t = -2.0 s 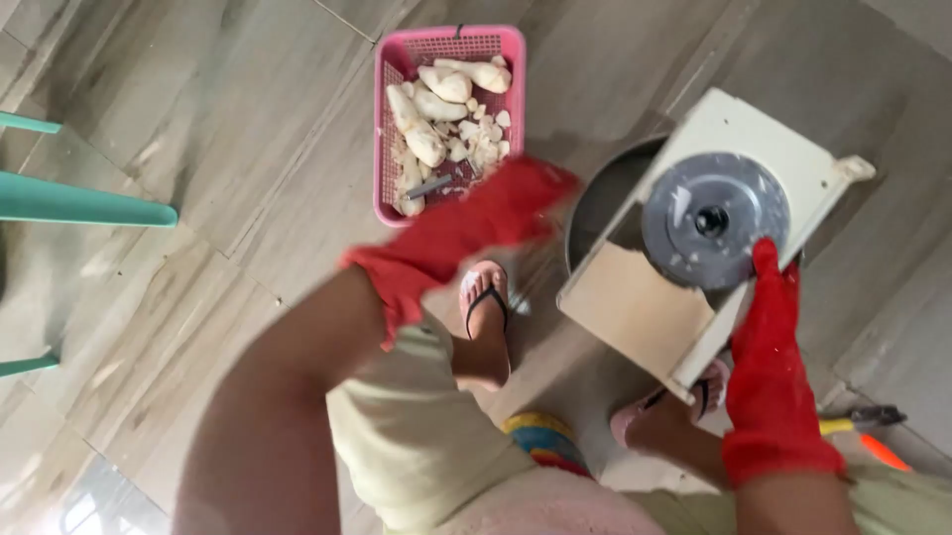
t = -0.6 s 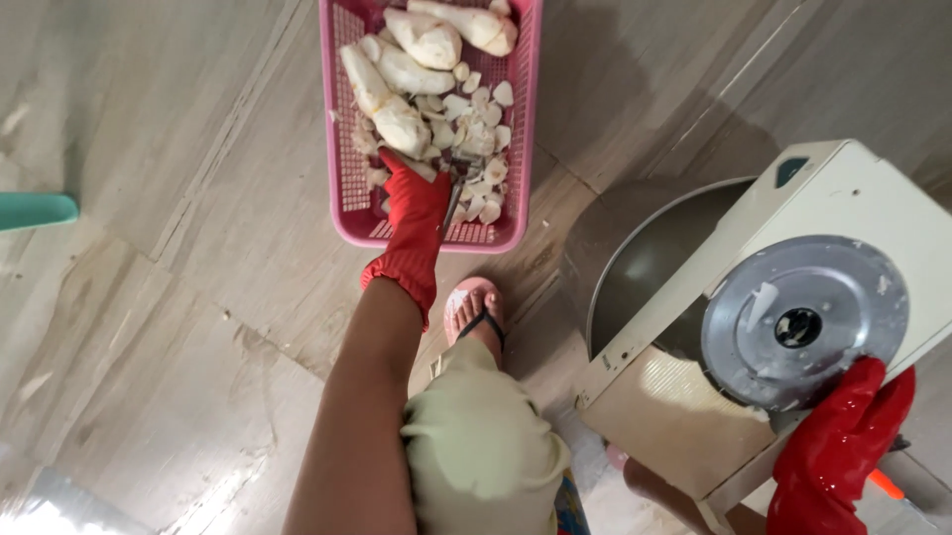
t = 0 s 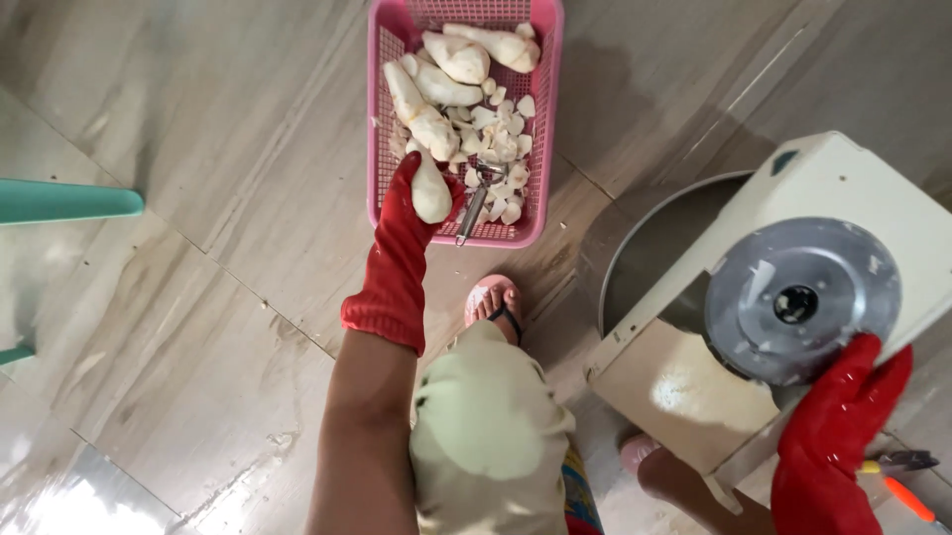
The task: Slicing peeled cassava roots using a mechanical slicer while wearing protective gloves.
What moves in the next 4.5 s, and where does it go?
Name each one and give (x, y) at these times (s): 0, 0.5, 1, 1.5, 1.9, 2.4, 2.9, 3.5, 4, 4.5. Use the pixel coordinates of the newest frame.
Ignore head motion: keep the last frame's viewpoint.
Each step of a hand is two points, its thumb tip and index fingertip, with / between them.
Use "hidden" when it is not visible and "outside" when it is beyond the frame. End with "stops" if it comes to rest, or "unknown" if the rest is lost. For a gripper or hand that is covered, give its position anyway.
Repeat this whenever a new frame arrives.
peeled white cassava root: (428, 186) (518, 169) (647, 184) (741, 273) (690, 301) (659, 331) (645, 344) (677, 312) (663, 327) (629, 353)
left hand: (414, 158)/(430, 153) (525, 122)/(519, 116) (659, 114)/(660, 108) (653, 173)/(652, 150) (670, 316)/(701, 277) (638, 352)/(663, 312) (621, 373)/(646, 331) (645, 354)/(672, 315) (634, 360)/(657, 319) (602, 382)/(628, 339)
right hand: (871, 343)/(873, 324) (864, 336)/(894, 327) (793, 292)/(771, 264) (742, 320)/(784, 274) (699, 322)/(736, 276) (772, 321)/(821, 305) (734, 307)/(804, 319) (723, 311)/(791, 321) stops

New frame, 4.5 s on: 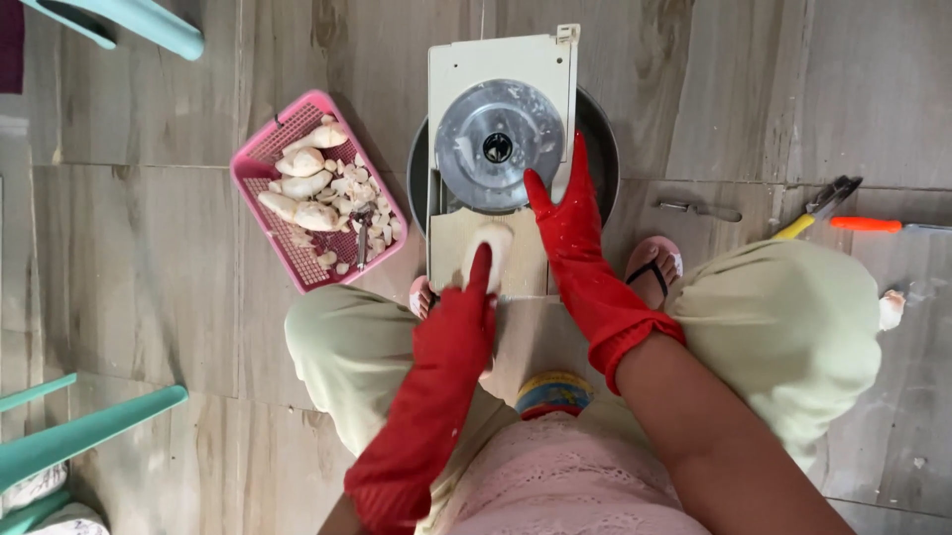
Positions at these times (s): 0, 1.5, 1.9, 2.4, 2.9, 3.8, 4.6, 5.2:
peeled white cassava root: (488, 256) (492, 199) (494, 188) (491, 223) (482, 253) (483, 260) (482, 237) (484, 260)
left hand: (489, 294)/(482, 245) (492, 246)/(482, 196) (496, 241)/(487, 194) (495, 263)/(487, 220) (487, 292)/(481, 240) (487, 296)/(479, 242) (479, 258)/(482, 247) (487, 291)/(480, 243)

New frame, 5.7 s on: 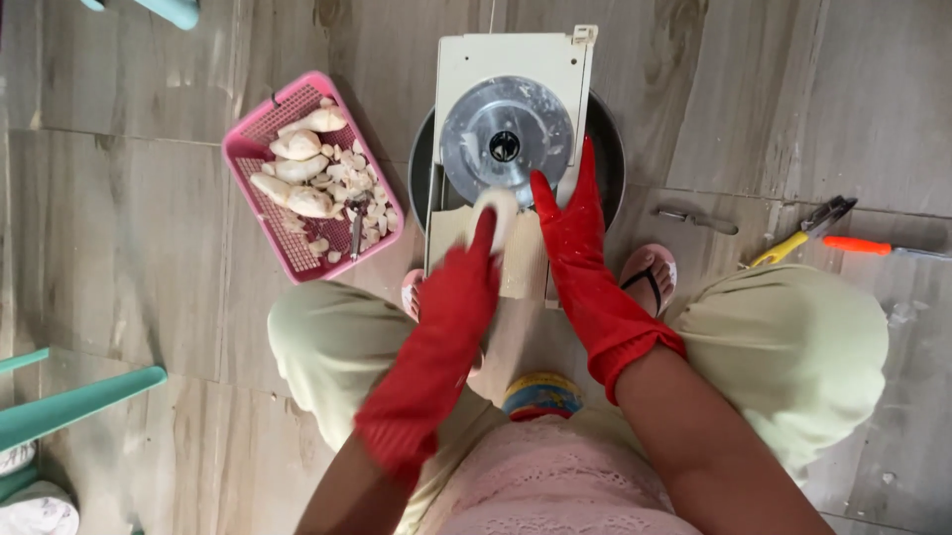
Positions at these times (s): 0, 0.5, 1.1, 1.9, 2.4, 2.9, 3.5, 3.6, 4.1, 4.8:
peeled white cassava root: (494, 217) (503, 188) (491, 215) (499, 176) (504, 186) (495, 213) (486, 258) (498, 219) (502, 197) (488, 254)
left hand: (490, 259)/(485, 217) (500, 231)/(499, 199) (493, 248)/(491, 216) (496, 221)/(493, 190) (502, 224)/(498, 192) (494, 247)/(493, 215) (492, 279)/(474, 249) (495, 251)/(483, 227) (500, 233)/(488, 204) (490, 272)/(479, 242)

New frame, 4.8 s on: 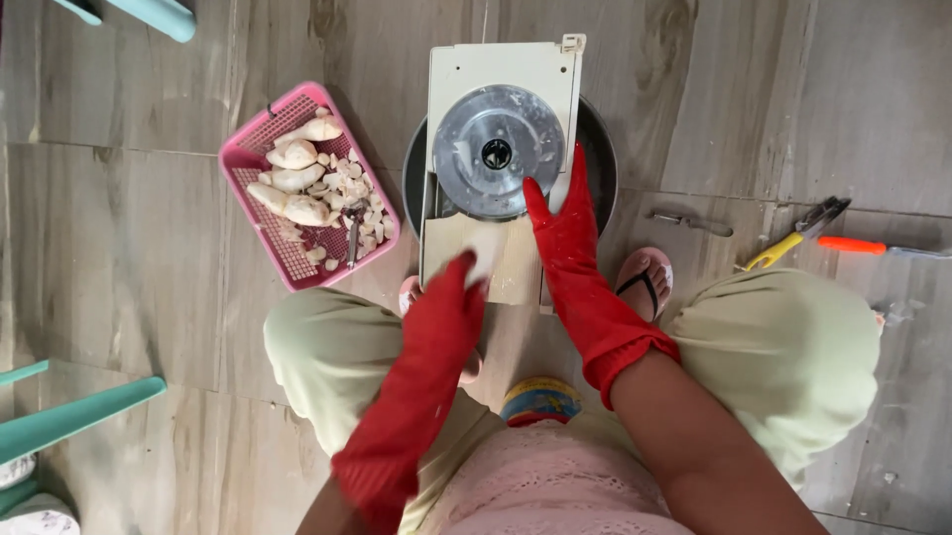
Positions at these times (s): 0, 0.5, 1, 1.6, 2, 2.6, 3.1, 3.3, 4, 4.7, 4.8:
peeled white cassava root: (480, 257) (477, 262) (476, 259) (495, 184) (485, 233) (493, 180) (492, 203) (481, 253) (493, 202) (486, 224) (493, 176)
left hand: (483, 275)/(472, 246) (482, 284)/(472, 254) (475, 282)/(470, 251) (497, 224)/(485, 197) (486, 260)/(474, 234) (493, 219)/(481, 189) (495, 232)/(481, 205) (484, 276)/(475, 244) (494, 230)/(482, 203) (489, 251)/(479, 225) (496, 216)/(484, 190)

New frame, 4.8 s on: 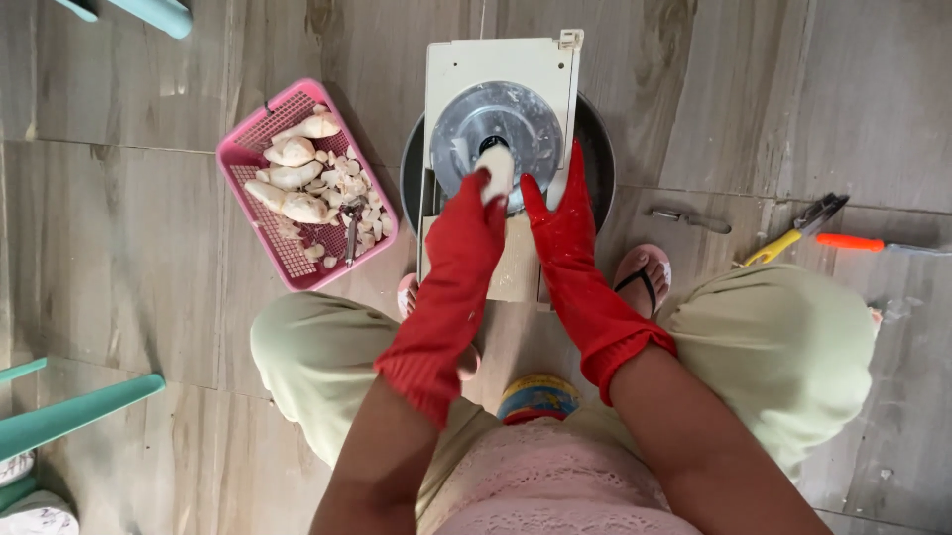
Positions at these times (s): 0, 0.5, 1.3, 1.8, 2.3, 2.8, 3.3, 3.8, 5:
peeled white cassava root: (494, 174) (499, 172) (488, 202) (496, 184) (496, 170) (499, 169) (490, 185) (493, 204) (491, 189)
left hand: (496, 214)/(485, 187) (500, 207)/(488, 183) (490, 227)/(477, 204) (498, 213)/(484, 194) (500, 202)/(485, 182) (501, 197)/(486, 177) (495, 209)/(480, 190) (494, 223)/(483, 205) (495, 209)/(481, 190)

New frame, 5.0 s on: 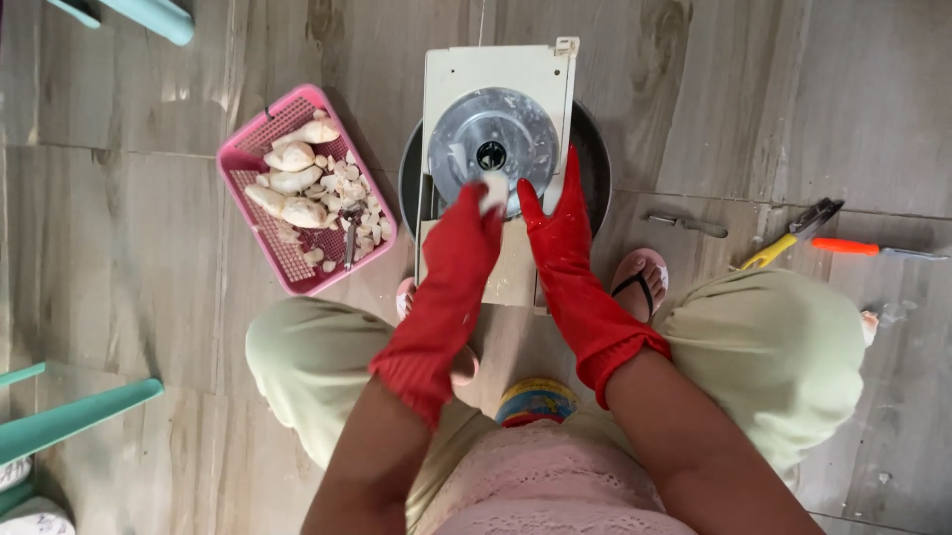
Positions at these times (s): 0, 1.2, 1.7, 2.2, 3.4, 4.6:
peeled white cassava root: (492, 193) (479, 249) (503, 163) (505, 156) (480, 258) (506, 178)
left hand: (496, 214)/(482, 195) (488, 257)/(477, 240) (503, 183)/(495, 163) (508, 184)/(495, 165) (491, 265)/(478, 253) (510, 199)/(497, 185)

